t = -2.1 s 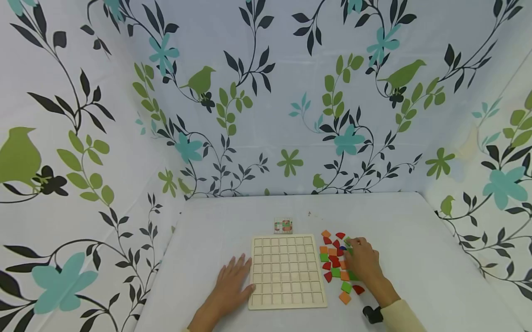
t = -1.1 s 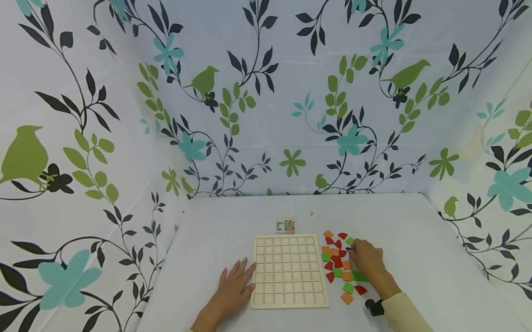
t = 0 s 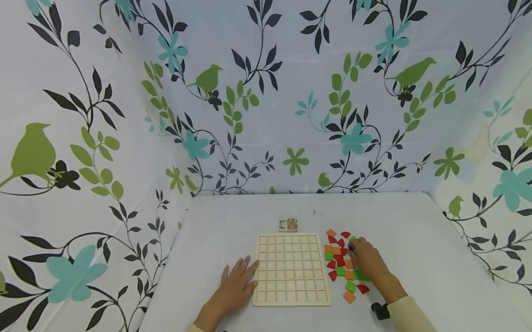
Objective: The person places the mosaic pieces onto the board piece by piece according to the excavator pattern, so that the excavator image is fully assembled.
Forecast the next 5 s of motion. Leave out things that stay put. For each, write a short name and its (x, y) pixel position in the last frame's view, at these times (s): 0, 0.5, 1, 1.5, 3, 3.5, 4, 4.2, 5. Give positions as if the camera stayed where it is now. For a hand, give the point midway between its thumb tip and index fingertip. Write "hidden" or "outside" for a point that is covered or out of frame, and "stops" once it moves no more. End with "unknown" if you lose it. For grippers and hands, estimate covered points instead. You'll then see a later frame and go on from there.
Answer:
blue semicircle mosaic piece: (351, 248) (349, 255) (320, 253) (317, 255) stops
right hand: (343, 250) (340, 256) (314, 254) (309, 255) (309, 255) (318, 244) (331, 236) (327, 234) (327, 234)

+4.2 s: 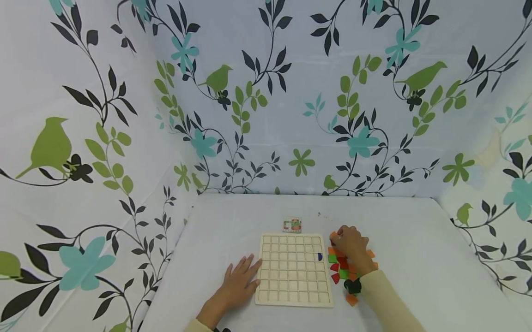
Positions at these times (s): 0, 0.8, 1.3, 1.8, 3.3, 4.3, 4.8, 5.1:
orange square mosaic piece: (333, 235) (333, 235) (336, 236) (329, 233) (319, 262) stops
right hand: (331, 236) (331, 236) (333, 237) (324, 232) (314, 265) (314, 270) (324, 263) (331, 257)

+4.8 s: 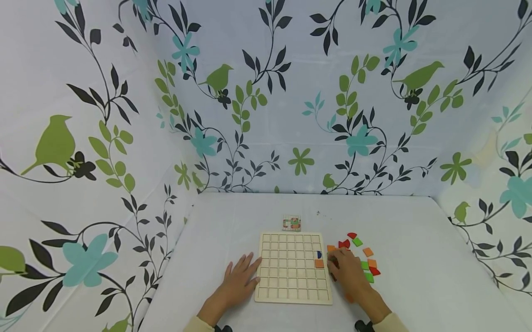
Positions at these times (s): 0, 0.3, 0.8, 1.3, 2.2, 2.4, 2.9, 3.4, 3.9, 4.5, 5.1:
red quarter-circle mosaic piece: (352, 235) (352, 235) (352, 235) (350, 234) (347, 232) (347, 231) (338, 232) (338, 241) (324, 267) (322, 272) (319, 273)
right hand: (323, 260) (330, 255) (323, 254) (338, 245) (338, 234) (338, 234) (330, 235) (329, 244) (317, 272) (315, 276) (313, 276)

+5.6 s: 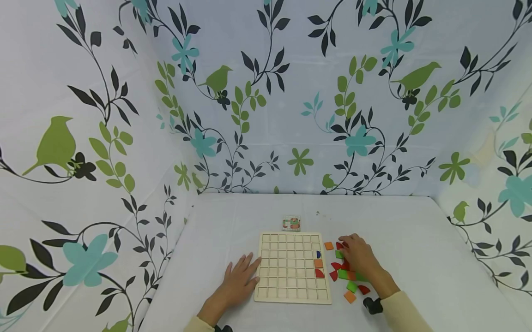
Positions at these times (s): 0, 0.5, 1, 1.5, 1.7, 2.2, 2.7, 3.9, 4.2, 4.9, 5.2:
red quarter-circle mosaic piece: (339, 245) (337, 246) (338, 247) (340, 247) (340, 248) (339, 247) (334, 249) (321, 282) stops
right hand: (334, 245) (331, 246) (330, 249) (331, 250) (332, 250) (332, 250) (326, 252) (313, 286) (314, 285) (316, 281) (337, 251)

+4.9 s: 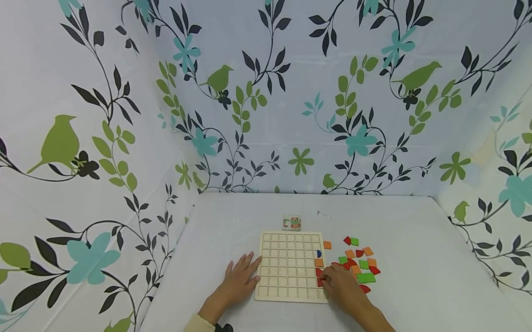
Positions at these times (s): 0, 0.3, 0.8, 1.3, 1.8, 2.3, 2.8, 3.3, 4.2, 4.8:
red quarter-circle mosaic piece: (347, 241) (347, 241) (341, 236) (337, 233) (331, 233) (312, 239) (308, 244) stops
green square mosaic piece: (354, 242) (354, 242) (354, 242) (354, 242) (354, 242) (354, 242) (354, 242) (354, 242) (350, 237) (336, 234)
right hand: (317, 280) (337, 250) (336, 238) (330, 233) (323, 234) (305, 242) (301, 245) (304, 247) (347, 238) (330, 233)

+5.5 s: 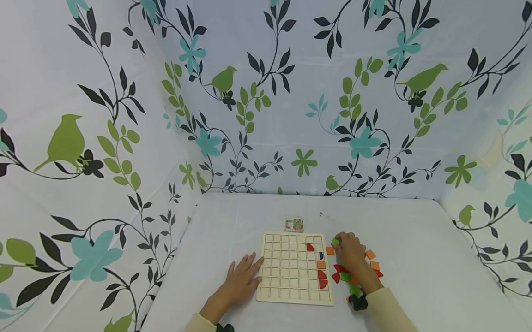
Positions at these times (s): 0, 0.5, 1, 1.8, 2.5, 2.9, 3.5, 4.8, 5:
green square mosaic piece: (335, 243) (315, 252) (310, 255) stops
orange square mosaic piece: (351, 251) (351, 251) (351, 251) (350, 250) (344, 247) (340, 248) (337, 252) (312, 263) (312, 264)
right hand: (329, 241) (309, 251) (305, 257) (343, 250) (338, 245) (334, 247) (329, 251) (307, 265) (313, 261)

